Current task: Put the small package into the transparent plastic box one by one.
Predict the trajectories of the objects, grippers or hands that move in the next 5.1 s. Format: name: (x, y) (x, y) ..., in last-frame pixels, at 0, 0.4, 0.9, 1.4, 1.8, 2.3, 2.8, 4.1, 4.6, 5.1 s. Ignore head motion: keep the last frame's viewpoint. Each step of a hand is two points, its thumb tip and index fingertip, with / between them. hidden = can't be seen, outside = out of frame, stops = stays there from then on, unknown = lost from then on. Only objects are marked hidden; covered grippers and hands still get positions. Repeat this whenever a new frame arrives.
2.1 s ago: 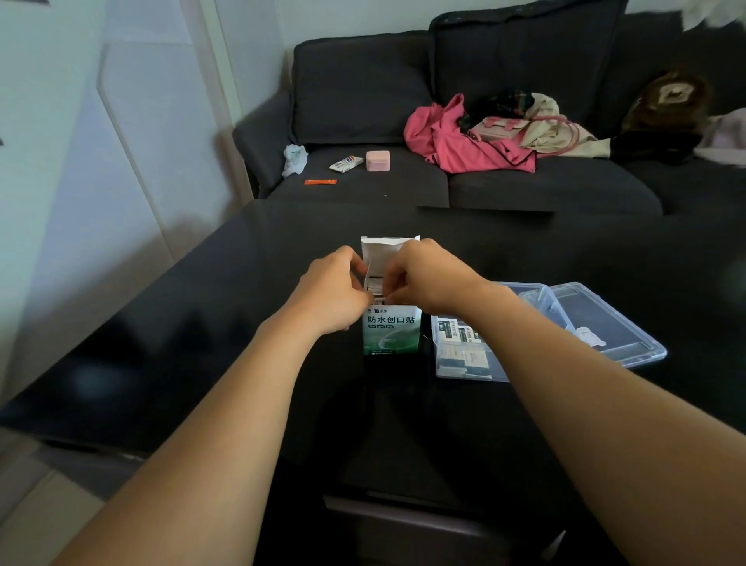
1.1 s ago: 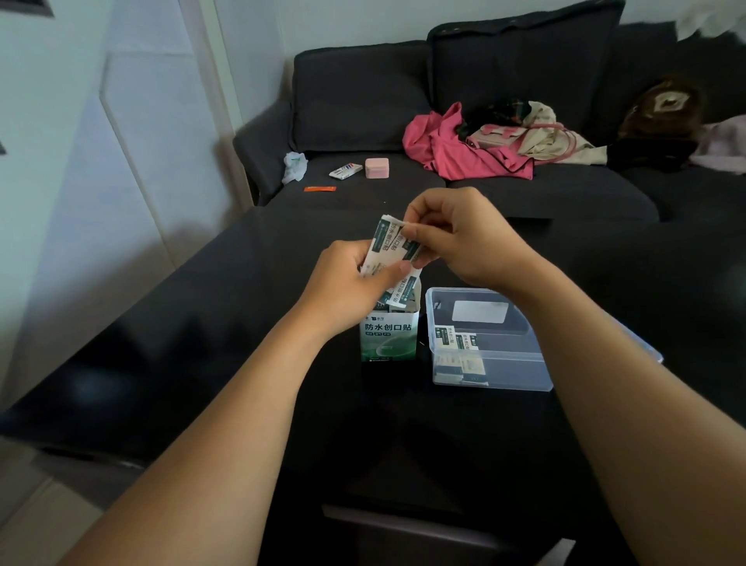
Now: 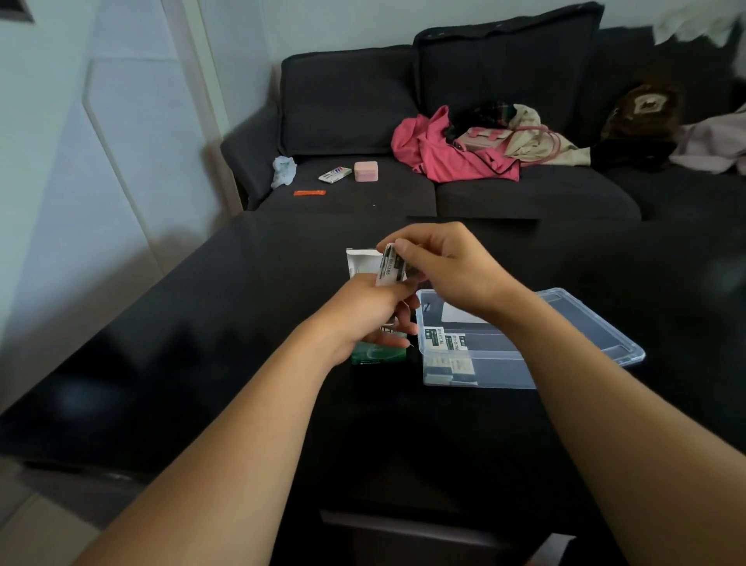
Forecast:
small stack of wrapped bandages: (390, 271) (408, 290) (411, 290) (480, 283) (468, 347) (460, 351) (465, 357) (467, 362) stops
left hand: (418, 276)/(419, 302) (431, 278)/(433, 290) (403, 248)/(432, 296) (442, 269)/(436, 288) (441, 320)/(438, 328) stops
right hand: (399, 243)/(383, 253) (416, 262)/(404, 267) (420, 264)/(411, 270) (489, 274)/(481, 278) (472, 332)/(466, 336) (464, 346)/(454, 337) (446, 344)/(442, 324) (454, 349)/(451, 329) (457, 341)/(450, 332) (453, 343)/(445, 334)

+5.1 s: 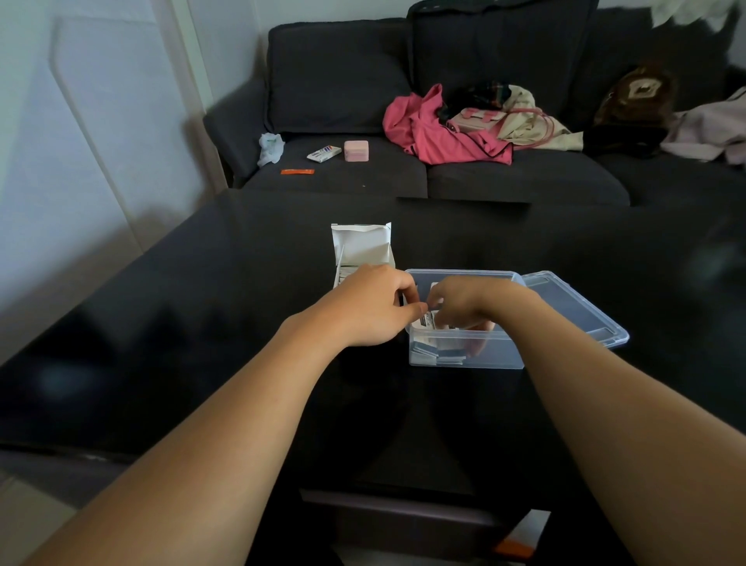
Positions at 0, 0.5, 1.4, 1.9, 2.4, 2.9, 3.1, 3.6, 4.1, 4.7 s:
small stack of wrapped bandages: hidden hidden hidden hidden hidden hidden hidden hidden (368, 275) (385, 239)
left hand: (428, 304)/(419, 308) (427, 302)/(418, 306) (418, 296)/(411, 302) (347, 271)/(322, 266) (333, 285)/(349, 291) (336, 281)/(346, 287) (339, 281)/(346, 289) (340, 280)/(345, 293) (336, 275)/(334, 286) (364, 205)/(386, 247)
right hand: (440, 324)/(433, 315) (433, 330)/(423, 306) (446, 313)/(423, 297) (362, 254)/(360, 251) (375, 287)/(371, 287) (366, 291)/(361, 293) (372, 283)/(361, 286) (376, 283)/(362, 289) (371, 256)/(369, 253) (407, 221)/(405, 221)

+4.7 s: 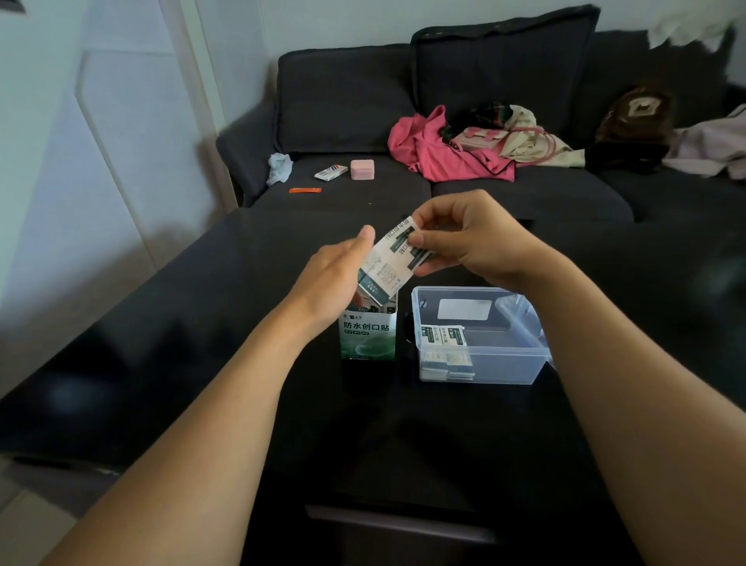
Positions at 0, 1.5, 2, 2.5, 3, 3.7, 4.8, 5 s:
small stack of wrapped bandages: (392, 261) (503, 338) (489, 355) (491, 360) stops
left hand: (371, 229)/(392, 268) (438, 295)/(442, 306) (433, 292)/(437, 302) (430, 290)/(436, 300) (415, 269)/(418, 279) (349, 287)/(354, 285) stops
right hand: (413, 243)/(410, 244) (494, 316)/(493, 321) (486, 334)/(478, 327) (485, 341)/(477, 327) (485, 328)/(482, 317) (372, 302)/(370, 300) (381, 288)/(367, 283) (385, 272)/(374, 268)

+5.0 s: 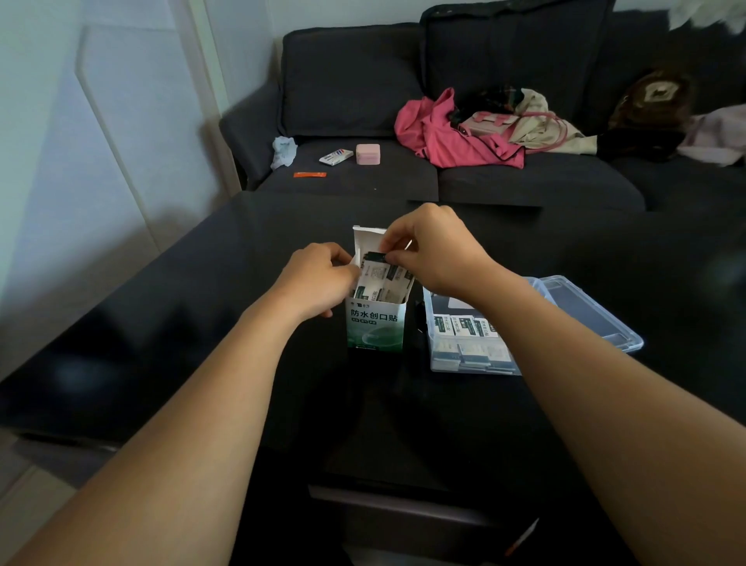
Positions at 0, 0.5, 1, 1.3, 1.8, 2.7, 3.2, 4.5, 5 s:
small stack of wrapped bandages: (381, 279) (391, 239) (400, 242) (409, 258) (400, 256) (408, 248) (500, 260) (493, 343) (493, 346)
left hand: (355, 267)/(360, 264) (391, 237)/(391, 239) (389, 234)/(404, 241) (415, 216)/(440, 268) (417, 253)/(429, 260) (429, 259)/(429, 271) (470, 297)/(452, 269) (460, 312)/(457, 308) (454, 305)/(453, 303)
right hand: (392, 255)/(380, 251) (408, 214)/(403, 213) (435, 220)/(430, 203) (420, 233)/(418, 215) (390, 227)/(379, 208) (413, 224)/(407, 241) (507, 239)/(498, 247) (492, 335)/(481, 315) (472, 328)/(475, 313)

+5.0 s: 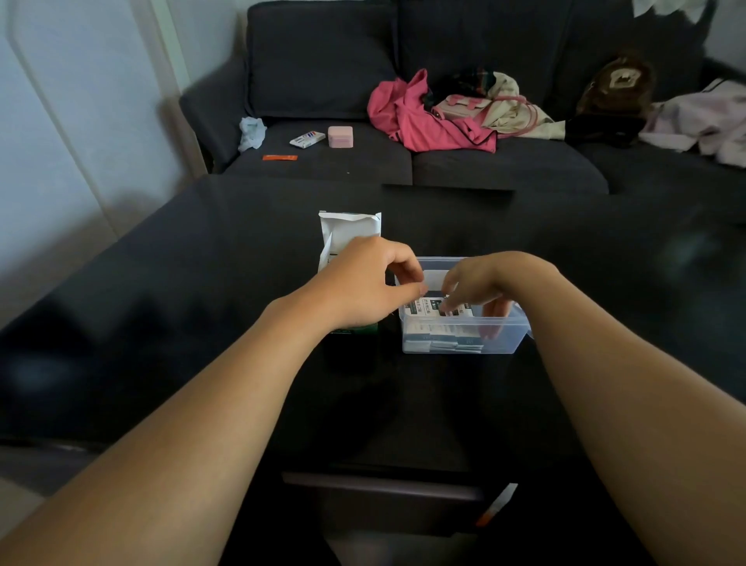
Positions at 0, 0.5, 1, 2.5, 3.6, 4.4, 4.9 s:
left hand: (424, 286)/(423, 284) (331, 253)/(325, 245) (325, 256)/(331, 253) (327, 255)/(334, 252) (326, 242)/(332, 255) (352, 268)/(348, 248) (350, 259)/(331, 256)
right hand: (443, 310)/(446, 295) (348, 265)/(341, 263) (357, 271)/(346, 268) (359, 274)/(354, 270) (355, 256)/(353, 249) (360, 258)/(350, 252) (361, 247)/(353, 233)

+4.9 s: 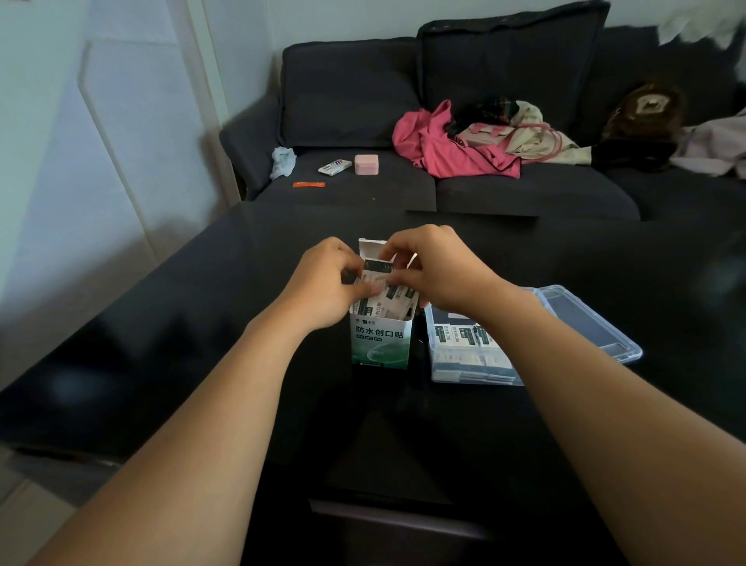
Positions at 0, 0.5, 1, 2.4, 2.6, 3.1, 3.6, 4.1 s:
small stack of wrapped bandages: (386, 289) (385, 244) (401, 285) (457, 275) (458, 277) (450, 288) (469, 289) (525, 342)
left hand: (382, 287)/(364, 284) (356, 226)/(362, 223) (425, 274)/(439, 277) (475, 279)/(459, 264) (487, 281)/(464, 270) (439, 254)/(473, 290) (459, 251)/(470, 285) (467, 331)/(459, 339)
right hand: (393, 276)/(385, 263) (423, 217)/(421, 204) (398, 234)/(400, 221) (465, 272)/(459, 255) (467, 271)/(456, 271) (464, 258)/(453, 268) (494, 263)/(482, 271) (520, 317)/(514, 311)

